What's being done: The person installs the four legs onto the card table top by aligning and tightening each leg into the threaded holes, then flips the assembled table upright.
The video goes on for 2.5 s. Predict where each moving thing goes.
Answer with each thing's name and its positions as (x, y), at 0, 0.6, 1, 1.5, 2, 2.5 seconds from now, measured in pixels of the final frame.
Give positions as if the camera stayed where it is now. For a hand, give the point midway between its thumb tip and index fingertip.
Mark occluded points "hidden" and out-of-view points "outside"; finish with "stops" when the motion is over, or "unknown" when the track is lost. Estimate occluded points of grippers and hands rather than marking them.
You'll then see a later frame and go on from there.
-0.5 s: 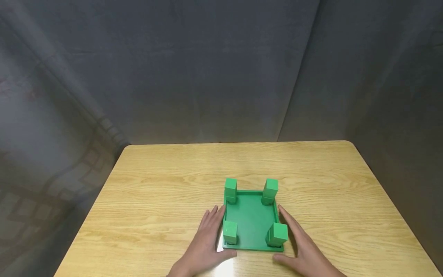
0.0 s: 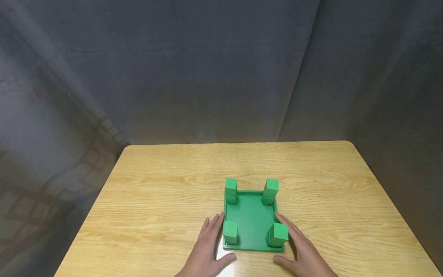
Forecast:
right hand: (276, 237) (274, 237) (273, 239) (277, 235) (285, 238) unknown

